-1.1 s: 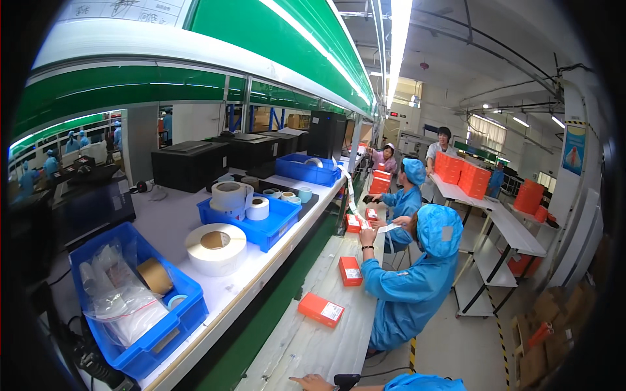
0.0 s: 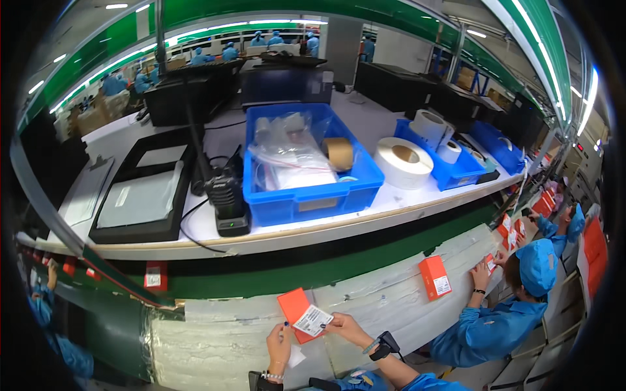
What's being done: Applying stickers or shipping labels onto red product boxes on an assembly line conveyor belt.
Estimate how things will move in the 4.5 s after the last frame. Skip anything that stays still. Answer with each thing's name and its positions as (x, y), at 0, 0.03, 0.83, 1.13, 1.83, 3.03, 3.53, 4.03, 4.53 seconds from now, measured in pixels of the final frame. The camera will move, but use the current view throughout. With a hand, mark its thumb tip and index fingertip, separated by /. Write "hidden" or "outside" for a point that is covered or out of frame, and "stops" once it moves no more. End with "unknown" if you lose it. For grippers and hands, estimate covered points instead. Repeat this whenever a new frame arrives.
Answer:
red product box: (299, 314) (299, 314) (299, 314) (299, 314) (299, 314) (297, 315) (390, 290) (438, 280) (438, 280)
red product box: (155, 277) (155, 277) (155, 277) (155, 277) (155, 277) (155, 277) (189, 270) (203, 269) (275, 323)
white barcode label: (313, 321) (312, 322) (308, 350) (287, 353) (305, 330) hidden hidden (446, 287) (446, 287)
white label backing paper: (295, 356) (295, 356) (300, 370) (294, 369) (287, 368) (291, 363) (289, 371) (287, 379) (285, 388)
left hand: (286, 327)/(287, 327) (286, 326)/(288, 327) (298, 341)/(302, 339) (278, 338)/(284, 334) (274, 342)/(282, 349) (277, 337)/(283, 342) (228, 296)/(202, 287) (246, 303)/(222, 291) (278, 365)/(265, 357)
right hand: (325, 325)/(322, 323) (323, 327)/(320, 325) (306, 340)/(290, 333) (299, 344)/(286, 338) (305, 325)/(293, 312) (297, 333)/(292, 314) (376, 306)/(387, 284) (352, 325)/(357, 307) (304, 342)/(323, 315)

